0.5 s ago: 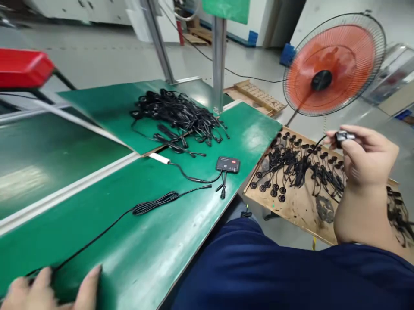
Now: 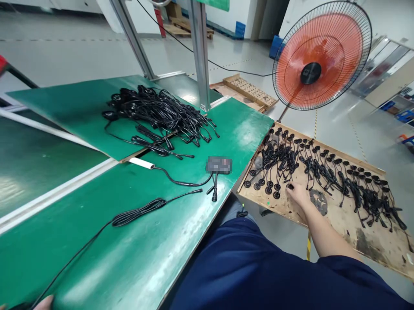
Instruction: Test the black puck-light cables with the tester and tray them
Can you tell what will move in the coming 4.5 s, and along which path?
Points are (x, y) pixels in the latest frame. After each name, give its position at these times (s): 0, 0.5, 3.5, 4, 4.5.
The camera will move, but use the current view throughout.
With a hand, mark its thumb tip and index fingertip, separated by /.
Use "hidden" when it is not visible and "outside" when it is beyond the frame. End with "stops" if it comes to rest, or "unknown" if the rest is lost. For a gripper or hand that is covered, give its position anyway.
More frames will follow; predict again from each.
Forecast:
black puck-light cable: (138, 213) (145, 219) hidden hidden hidden
right hand: (288, 187)/(288, 184) (266, 184)/(266, 177) unknown

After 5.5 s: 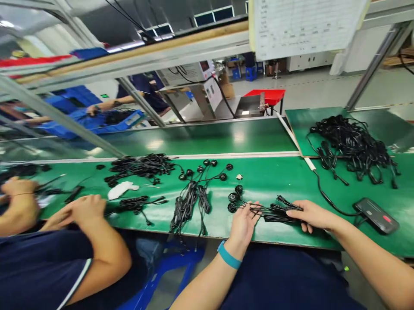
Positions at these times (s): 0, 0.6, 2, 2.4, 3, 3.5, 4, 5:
black puck-light cable: (283, 205) (288, 200) (282, 195) (288, 184) (292, 187) stops
black puck-light cable: (282, 209) (288, 202) (286, 200) (286, 200) (289, 199) (287, 200) (290, 189) (291, 189)
black puck-light cable: (281, 213) (286, 205) stops
left hand: (251, 203)/(251, 204) (234, 203)/(232, 201) (239, 190)/(233, 186) (251, 180)/(247, 176) (240, 191)/(236, 191) (237, 221)/(232, 214) (241, 181)/(235, 181) (231, 219)/(227, 210)
right hand: (285, 212)/(293, 217) (291, 211)/(291, 204) (289, 198)/(285, 195) (295, 187)/(293, 184) (295, 204)/(287, 197) (289, 206)/(282, 201) (290, 206)/(289, 202) (292, 221)/(292, 220)

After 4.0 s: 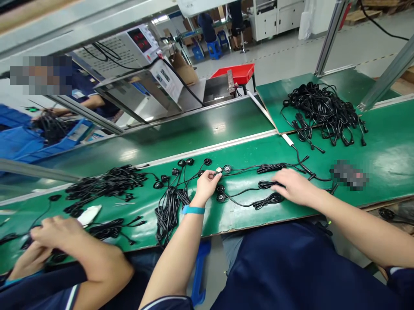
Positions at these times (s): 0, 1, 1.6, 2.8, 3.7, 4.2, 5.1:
black puck-light cable: (267, 201) (269, 205) (270, 204) (270, 203) (271, 202) (264, 205) (280, 195)
left hand: (221, 174)/(216, 174) (218, 214)/(212, 207) (222, 176)/(218, 176) (208, 207)/(209, 208) (247, 204)/(248, 201) (304, 189)/(303, 193) (318, 192)/(319, 193)
right hand: (272, 186)/(271, 182) (276, 200)/(277, 198) (270, 172)/(270, 174) (301, 193)/(300, 192) (324, 190)/(321, 186) (320, 188)/(321, 191) (324, 192)/(319, 191)

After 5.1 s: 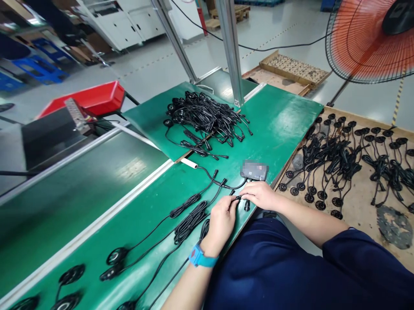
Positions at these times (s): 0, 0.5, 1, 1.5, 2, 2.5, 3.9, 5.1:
black puck-light cable: (204, 232) (202, 238) stops
left hand: (236, 200)/(238, 200) (238, 202)/(240, 198) outside outside outside outside outside/(114, 309) (237, 204)/(236, 208)
right hand: (241, 197)/(238, 197) (242, 196)/(239, 196) (262, 186)/(262, 177) (262, 181)/(263, 172) (264, 179)/(264, 170) (265, 181)/(266, 172) (262, 183)/(263, 175) (239, 199)/(238, 199)

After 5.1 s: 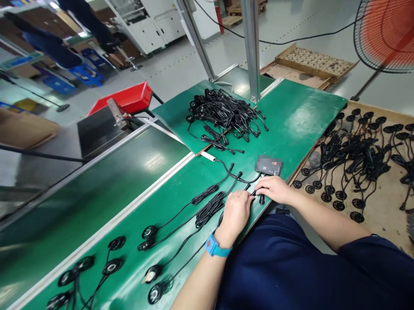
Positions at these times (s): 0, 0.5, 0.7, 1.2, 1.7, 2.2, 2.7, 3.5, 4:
black puck-light cable: (219, 224) hidden hidden hidden hidden hidden (208, 239) stops
left hand: (253, 196)/(252, 200) (248, 192)/(247, 191) (247, 187)/(249, 190) (249, 190)/(248, 191) (251, 189)/(251, 193) (236, 207)/(234, 196) (158, 277)/(147, 276) (158, 274)/(151, 267) (158, 274)/(151, 268)
right hand: (255, 192)/(254, 192) (256, 186)/(254, 186) (256, 186)/(254, 185) (257, 186)/(254, 186) (256, 188)/(252, 189) (262, 188)/(258, 184) (277, 181)/(277, 173) (278, 177)/(280, 168) (279, 177)/(280, 168)

